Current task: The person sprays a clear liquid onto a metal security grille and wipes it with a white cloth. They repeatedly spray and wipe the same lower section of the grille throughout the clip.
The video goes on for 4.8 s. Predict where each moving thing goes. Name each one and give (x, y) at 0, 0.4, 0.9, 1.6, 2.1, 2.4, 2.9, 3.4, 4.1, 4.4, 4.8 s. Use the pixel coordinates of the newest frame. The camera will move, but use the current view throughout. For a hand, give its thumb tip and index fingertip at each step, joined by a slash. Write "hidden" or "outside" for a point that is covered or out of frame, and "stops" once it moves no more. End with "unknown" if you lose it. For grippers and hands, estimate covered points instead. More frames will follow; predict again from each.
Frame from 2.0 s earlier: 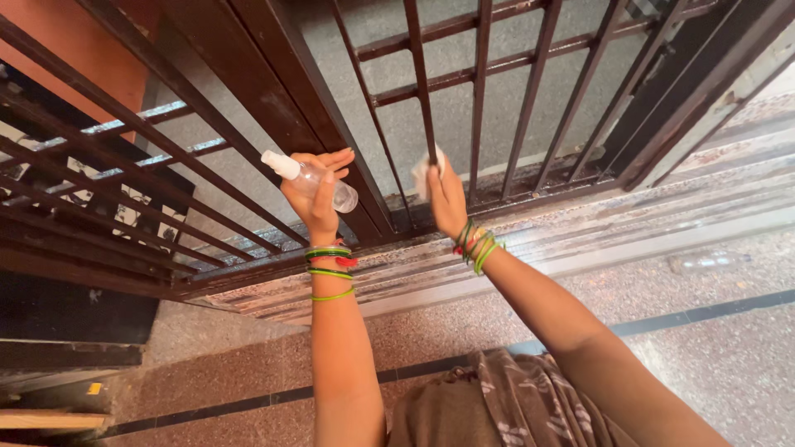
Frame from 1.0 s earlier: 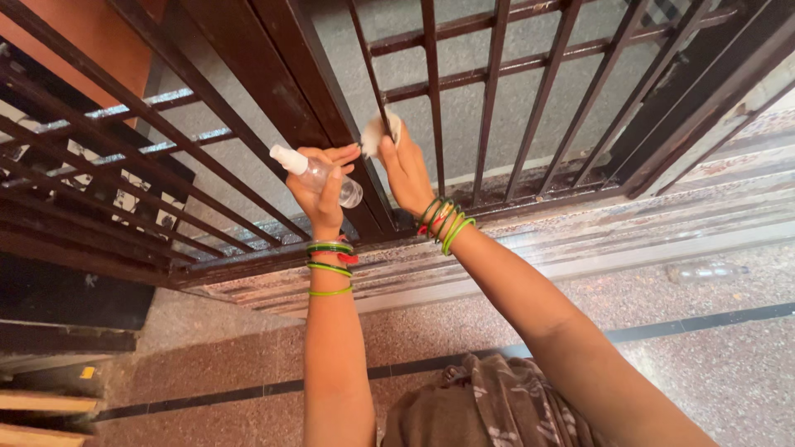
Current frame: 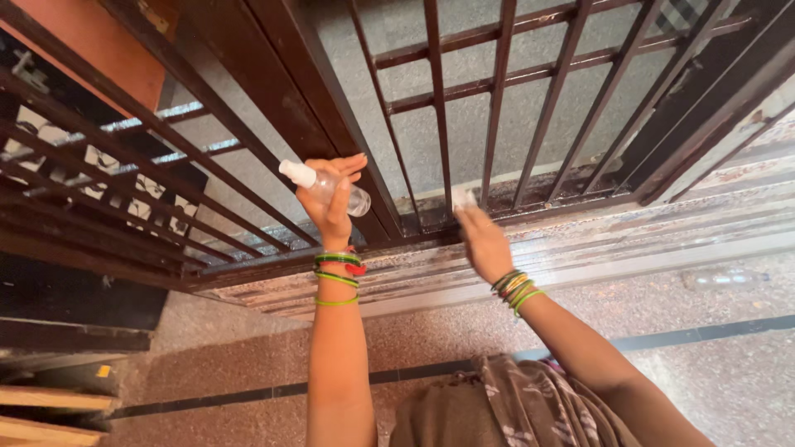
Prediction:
clear spray bottle with white nozzle: (327, 187) (325, 190) (327, 183) (336, 152) (338, 146) (340, 149) (344, 151) (342, 153) stops
small white cloth: (463, 200) (463, 205) (458, 205) (472, 206) (483, 202) (456, 214) (448, 224) (425, 217) (474, 221) (485, 205) (497, 226)
left hand: (345, 176)/(335, 168) (345, 178)/(332, 169) (350, 170)/(337, 164) (361, 146)/(348, 140) (364, 142)/(353, 133) (363, 144)/(354, 136) (368, 144)/(361, 140) (368, 146)/(364, 143) (367, 148)/(358, 142) (364, 148)/(353, 138) (362, 148)/(351, 138)
right hand: (474, 234)/(463, 209) (471, 239)/(459, 207) (469, 237)/(454, 214) (491, 231)/(482, 204) (498, 232)/(484, 211) (474, 246)/(457, 226) (472, 254)/(450, 233) (440, 248)/(427, 224) (503, 241)/(482, 224) (499, 232)/(486, 209) (531, 246)/(514, 233)

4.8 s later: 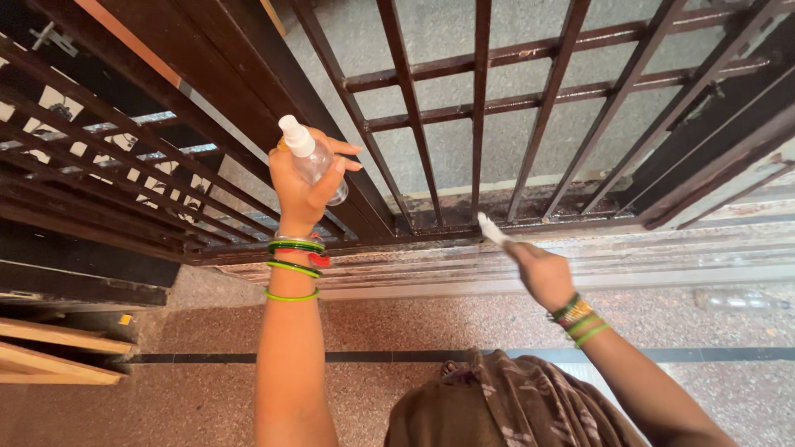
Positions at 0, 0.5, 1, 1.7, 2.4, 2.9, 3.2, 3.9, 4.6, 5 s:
clear spray bottle with white nozzle: (313, 160) (309, 157) (310, 159) (316, 151) (310, 151) (295, 156) (285, 159) stops
small white cloth: (492, 230) (518, 206) (519, 210) (581, 212) (604, 211) (604, 202) (596, 211) (622, 212) (623, 217) (622, 210)
left hand: (339, 156)/(328, 144) (337, 153)/(327, 142) (339, 152)/(330, 142) (344, 147)/(338, 137) (339, 148)/(329, 135) (322, 150)/(310, 139) (312, 152)/(302, 143) stops
right hand: (524, 254)/(508, 239) (525, 225)/(521, 195) (529, 231)/(528, 193) (559, 230)/(558, 193) (601, 221)/(610, 213) (588, 222)/(589, 183) (587, 244)/(584, 203) (632, 225)/(637, 221) (607, 235)/(606, 201) (606, 220)/(602, 203)

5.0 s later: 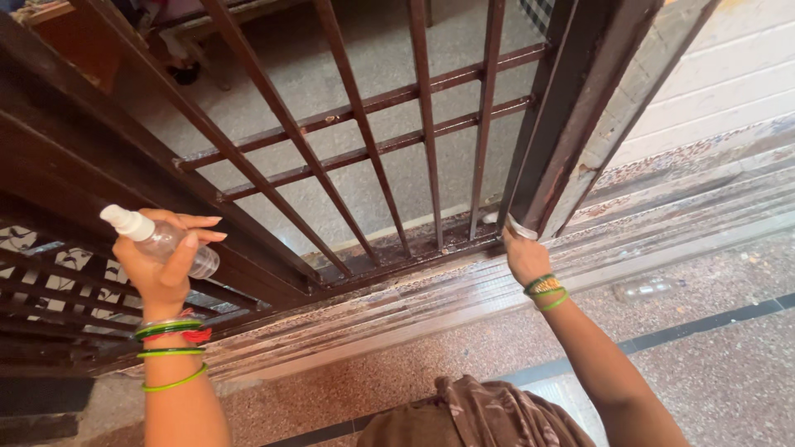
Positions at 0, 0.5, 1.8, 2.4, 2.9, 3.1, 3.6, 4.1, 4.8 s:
small white cloth: (519, 228) (522, 244) (502, 204) (484, 160) (467, 217) (466, 223) (434, 280) (471, 291) (432, 237)
right hand: (509, 240)/(503, 226) (538, 245)/(535, 243) (498, 200)/(499, 194) (489, 172)/(470, 170) (469, 206)/(464, 210) (472, 218)/(465, 221) (455, 243)/(449, 249) (466, 265)/(464, 270) (434, 226)/(431, 225)

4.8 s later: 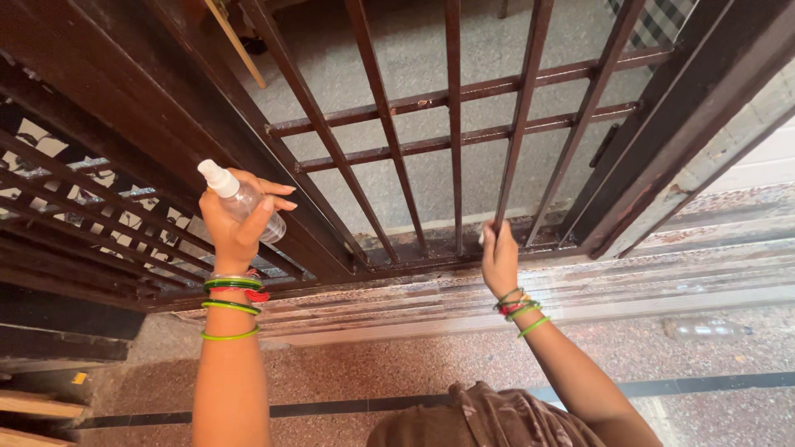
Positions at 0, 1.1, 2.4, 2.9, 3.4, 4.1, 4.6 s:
clear spray bottle with white nozzle: (242, 200) (240, 201) (269, 233) (278, 232) (275, 234) (295, 228) (290, 229)
small white cloth: (484, 237) (460, 229) (438, 237) (385, 212) (393, 227) (357, 225) (351, 221)
left hand: (267, 194)/(258, 187) (266, 194)/(257, 186) (289, 225)/(288, 218) (299, 229)/(298, 224) (298, 236)/(296, 232) (315, 231)/(315, 226) (313, 233)/(312, 226)
right hand: (488, 226)/(485, 224) (450, 230)/(461, 233) (434, 244)/(440, 245) (392, 215)/(394, 212) (390, 228)/(402, 228) (359, 231)/(368, 236) (347, 224)/(352, 226)

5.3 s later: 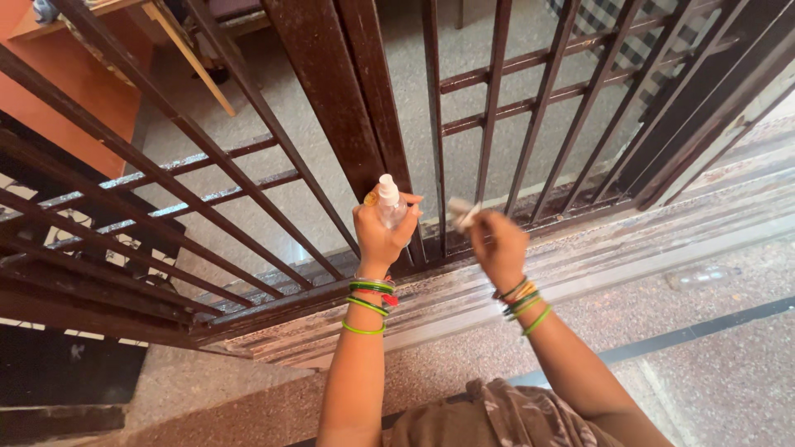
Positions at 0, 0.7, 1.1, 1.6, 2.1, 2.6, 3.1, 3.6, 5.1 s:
clear spray bottle with white nozzle: (391, 205) (387, 210) (385, 209) (383, 210) (380, 211) (372, 215) (369, 215) (366, 215) (362, 220)
small white cloth: (463, 214) (468, 205) (475, 229) (526, 131) (501, 223) (575, 119) (528, 182) (544, 192) (646, 69)
left hand: (413, 205)/(411, 204) (410, 208)/(406, 205) (410, 210)/(406, 206) (409, 209)/(405, 207) (406, 208)/(403, 205) (393, 209)/(389, 202) (391, 209)/(380, 200) (383, 205)/(374, 199) (380, 211)/(372, 202)
right hand: (473, 221)/(477, 218) (476, 205)/(484, 208) (488, 229)/(490, 227) (519, 138)/(532, 133) (496, 227)/(504, 227) (575, 126)/(582, 117) (519, 184)/(530, 189) (540, 195)/(549, 198) (642, 68)/(653, 77)

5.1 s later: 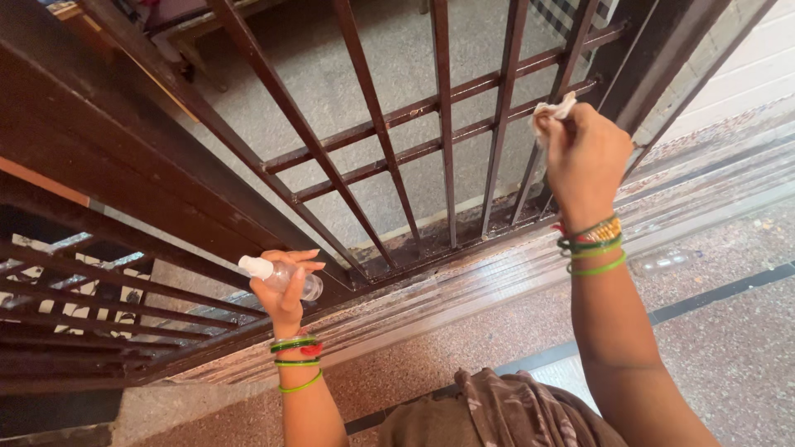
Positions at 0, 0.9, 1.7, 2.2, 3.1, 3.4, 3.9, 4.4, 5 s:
clear spray bottle with white nozzle: (281, 277) (279, 273) (276, 277) (277, 278) (259, 273) (262, 272) (255, 275) stops
small white cloth: (551, 115) (520, 226) (585, 122) (551, 187) (549, 249) (559, 253) (556, 253) (586, 228) (531, 197)
left hand: (299, 266)/(291, 256) (296, 263)/(287, 255) (295, 266)/(283, 257) (294, 267)/(285, 258) (276, 263)/(268, 254) (279, 262)/(269, 253) (271, 265)/(261, 255) stops
right hand: (547, 115)/(559, 124) (516, 227)/(528, 229) (573, 125)/(582, 131) (542, 192)/(552, 189) (551, 239)/(548, 239) (561, 242)/(563, 225) (565, 245)/(571, 246) (594, 229)/(591, 223) (534, 231)/(530, 191)

